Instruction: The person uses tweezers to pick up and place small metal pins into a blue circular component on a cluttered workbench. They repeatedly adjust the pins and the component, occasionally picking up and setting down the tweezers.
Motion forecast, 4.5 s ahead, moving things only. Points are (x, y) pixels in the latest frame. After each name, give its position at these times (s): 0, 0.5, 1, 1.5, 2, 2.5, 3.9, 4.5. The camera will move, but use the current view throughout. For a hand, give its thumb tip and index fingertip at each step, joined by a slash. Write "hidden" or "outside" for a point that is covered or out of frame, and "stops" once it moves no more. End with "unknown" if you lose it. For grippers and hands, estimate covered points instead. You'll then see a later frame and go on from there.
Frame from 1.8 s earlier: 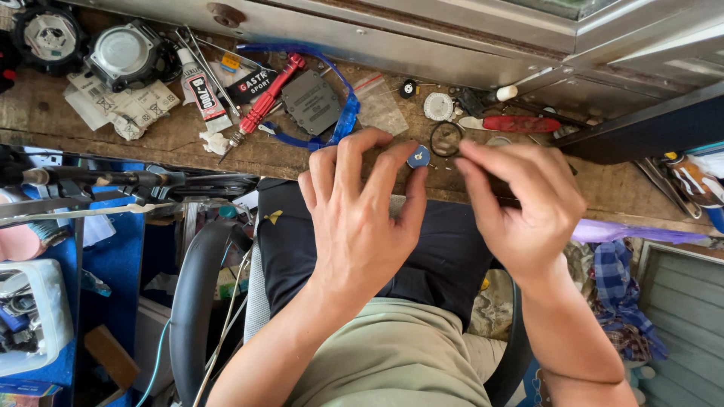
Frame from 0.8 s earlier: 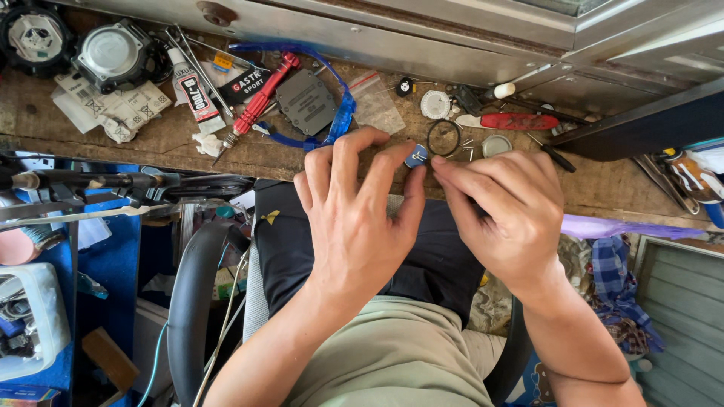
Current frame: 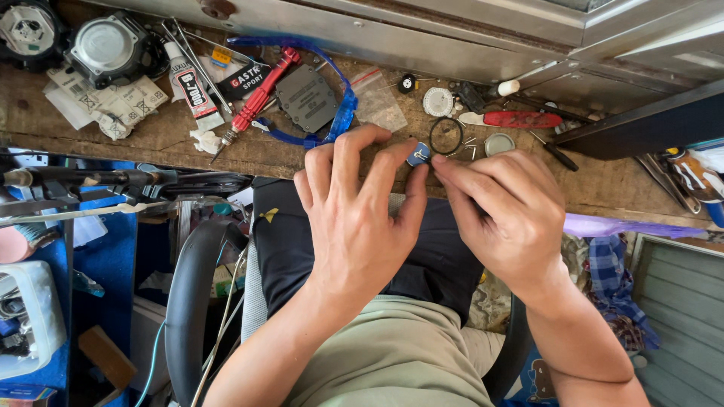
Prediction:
black tweezers: (437, 166) (471, 200) (432, 164) (478, 184) (480, 189) (491, 186) (488, 207) (488, 208)
right hand: (446, 162)/(439, 165) (445, 162)/(438, 161) (449, 169)/(432, 162) (460, 173)/(429, 160) (457, 177)/(431, 162) (472, 173)/(466, 159) (449, 167)/(440, 157) (447, 167)/(440, 157)

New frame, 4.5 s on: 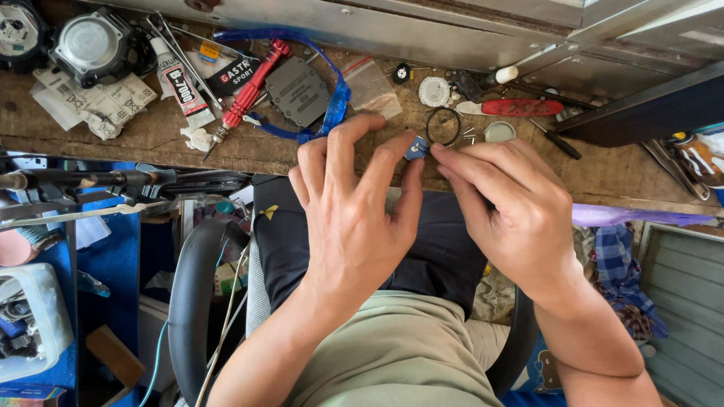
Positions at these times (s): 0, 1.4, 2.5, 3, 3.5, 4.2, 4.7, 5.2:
small blue round watch dial: (416, 148) (416, 148) (419, 152) (418, 148) (422, 150) (434, 151) stops
black tweezers: (486, 201) (478, 178) (489, 202) (491, 170) (480, 166) (497, 171) (494, 167) (505, 167)
left hand: (414, 158)/(411, 139) (415, 159)/(413, 141) (412, 164)/(412, 147) (415, 160)/(412, 143) (417, 159)/(417, 143) (437, 165)/(440, 131) stops
right hand: (444, 161)/(437, 150) (449, 168)/(431, 153) (469, 162)/(443, 148) (477, 157)/(472, 140) (443, 147)/(443, 145) (450, 152)/(458, 150) (446, 146)/(456, 149) (450, 151)/(457, 146)

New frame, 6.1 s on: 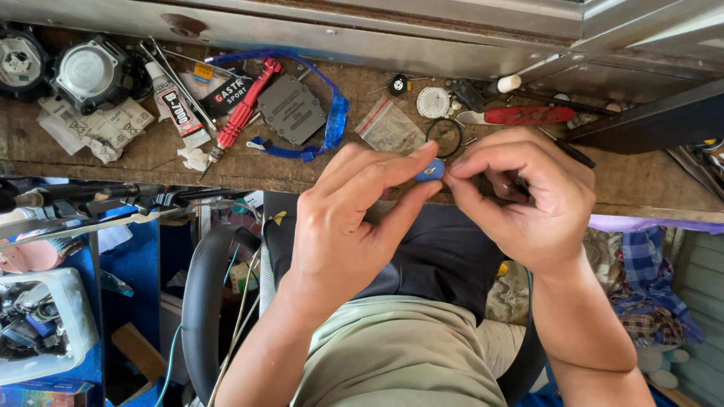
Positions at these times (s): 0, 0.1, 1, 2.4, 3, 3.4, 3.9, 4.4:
small blue round watch dial: (430, 171) (430, 171) (449, 195) (479, 247) (475, 219) (469, 204) (458, 182) (437, 175)
black tweezers: (511, 188) (511, 188) (551, 211) (604, 266) (578, 233) (572, 207) (563, 174) (524, 156)
left hand: (436, 184)/(433, 152) (436, 186)/(432, 153) (458, 217)/(450, 171) (486, 276)/(485, 226) (459, 223)/(457, 169) (454, 209)/(458, 173) (448, 195)/(457, 170) (433, 183)/(435, 163)
right hand: (447, 164)/(461, 173) (445, 167)/(462, 169) (471, 198)/(488, 194) (505, 246)/(525, 244) (492, 228)/(527, 211) (481, 210)/(522, 198) (475, 186)/(517, 181) (451, 170)/(492, 162)

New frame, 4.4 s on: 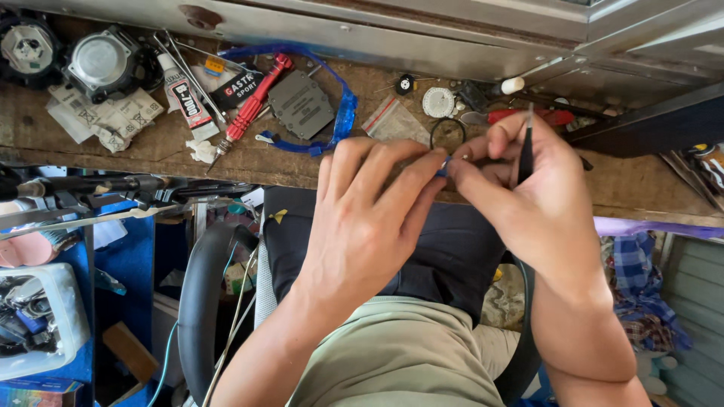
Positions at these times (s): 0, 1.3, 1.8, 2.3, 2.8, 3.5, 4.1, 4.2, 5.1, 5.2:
black tweezers: (526, 153) (651, 208) (659, 219) (501, 188) (484, 190) (453, 170) (492, 188) (492, 188) (492, 193) (495, 195)
right hand: (455, 166)/(495, 158) (652, 169)/(677, 139) (665, 221)/(690, 208) (488, 177)/(489, 169) (468, 170)/(462, 170) (466, 174)/(460, 172) (473, 174)/(457, 173) (475, 175)/(455, 173) (468, 178)/(447, 171) (480, 181)/(448, 171)

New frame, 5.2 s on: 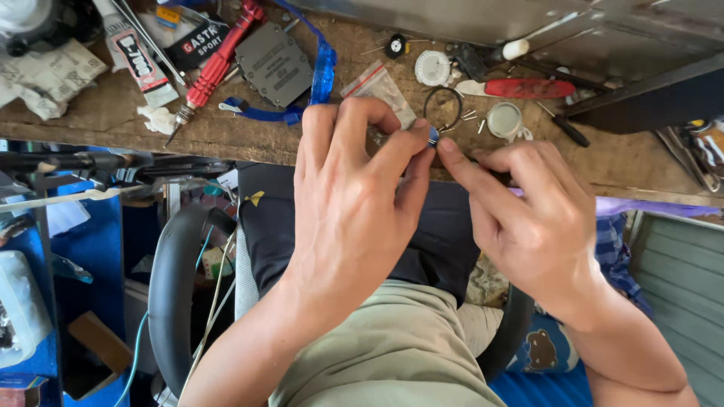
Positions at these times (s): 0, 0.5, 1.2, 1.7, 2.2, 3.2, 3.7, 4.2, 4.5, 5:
black tweezers: (493, 174) (447, 145) (453, 134) (450, 135) (452, 137) (448, 133) (446, 135) (447, 138) (443, 140) (442, 140)
right hand: (477, 158)/(443, 148) (489, 154)/(458, 147) (502, 142)/(466, 136) (498, 139)/(462, 135) (495, 140)/(464, 139) (494, 134)/(461, 132) (490, 136)/(459, 134) (498, 137)/(463, 138) (489, 143)/(454, 144) (487, 143)/(454, 146)

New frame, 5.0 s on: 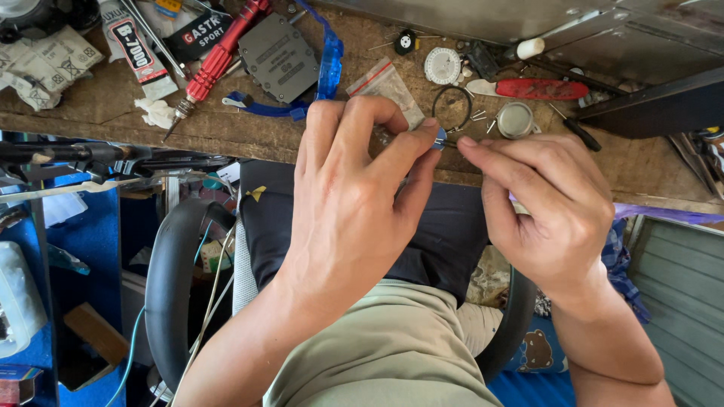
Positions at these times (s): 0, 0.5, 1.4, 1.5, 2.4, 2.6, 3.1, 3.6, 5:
black tweezers: (451, 142) (453, 143) (453, 145) (453, 145) (462, 139) (458, 138) (457, 138) (458, 139) (481, 168)
right hand: (498, 147)/(464, 149) (500, 146)/(466, 148) (499, 150)/(465, 152) (499, 152)/(465, 150) (511, 150)/(478, 142) (510, 147)/(473, 144) (509, 148)/(471, 144) (504, 145)/(470, 143) (486, 156)/(478, 149)

